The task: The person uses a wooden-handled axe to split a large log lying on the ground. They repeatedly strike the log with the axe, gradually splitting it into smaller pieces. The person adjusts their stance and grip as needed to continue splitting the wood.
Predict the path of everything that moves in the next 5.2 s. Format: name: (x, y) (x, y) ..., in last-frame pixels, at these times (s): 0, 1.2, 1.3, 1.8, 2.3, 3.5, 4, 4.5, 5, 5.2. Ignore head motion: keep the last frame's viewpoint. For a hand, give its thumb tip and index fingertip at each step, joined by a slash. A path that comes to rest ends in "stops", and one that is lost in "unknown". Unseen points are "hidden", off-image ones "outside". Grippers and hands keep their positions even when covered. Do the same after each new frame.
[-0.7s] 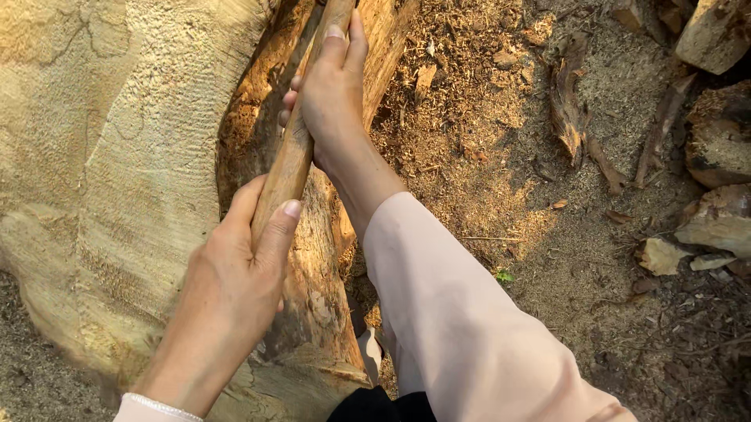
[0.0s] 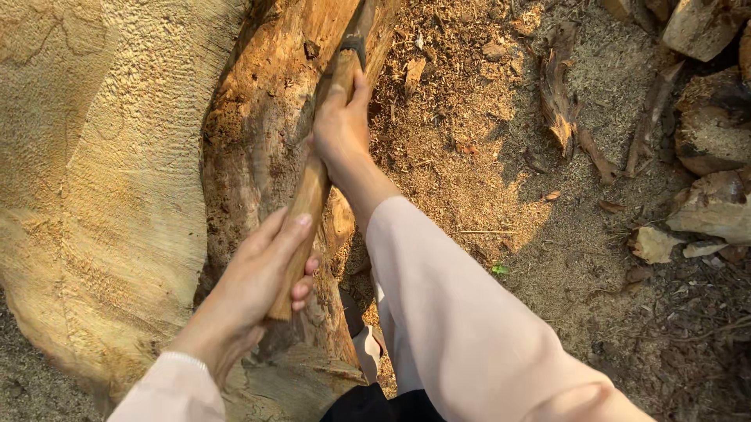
wooden-handled axe: (329, 129) (350, 118) (341, 124) (372, 87) (341, 123) (395, 67) (334, 64) (346, 101) (353, 83) (370, 81)
left hand: (298, 222)/(311, 217) (346, 197)/(331, 170) (331, 203)/(331, 175) (373, 146)/(358, 118) (329, 210)/(315, 174) (402, 101)/(388, 84) (329, 119)/(305, 72) (331, 182)/(318, 156) (334, 132)/(313, 91) (357, 135)/(344, 111)
right hand: (333, 89)/(356, 72) (366, 55)/(352, 63) (365, 61)/(363, 60) (384, 26)/(382, 27) (357, 61)/(369, 44) outside (363, 8)/(357, 9) (362, 38)/(381, 21) (373, 26)/(380, 18) (375, 24)/(379, 22)

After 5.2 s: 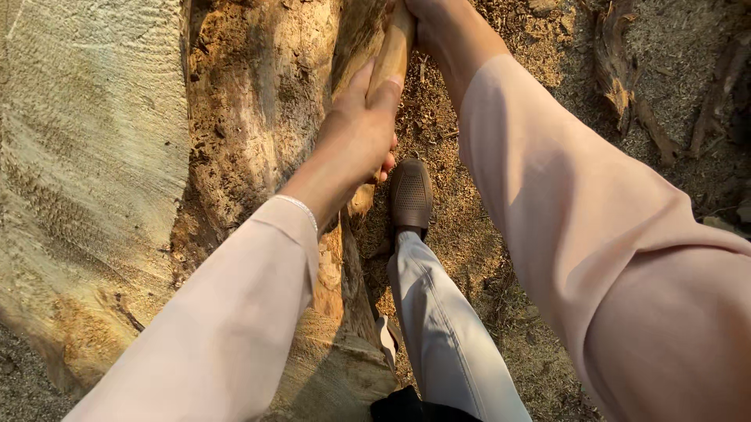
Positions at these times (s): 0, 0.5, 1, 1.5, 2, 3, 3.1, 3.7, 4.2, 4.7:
wooden-handled axe: (400, 26) (369, 23) (352, 41) (354, 68) (360, 51) (343, 20) outside (296, 190) (281, 232) (257, 358)
left hand: (385, 80)/(369, 58) (361, 83)/(354, 62) (349, 105)/(342, 77) (361, 107)/(349, 77) (353, 136)/(329, 107) (358, 48)/(339, 9) outside (297, 326)/(312, 325) (347, 399)/(344, 351) outside

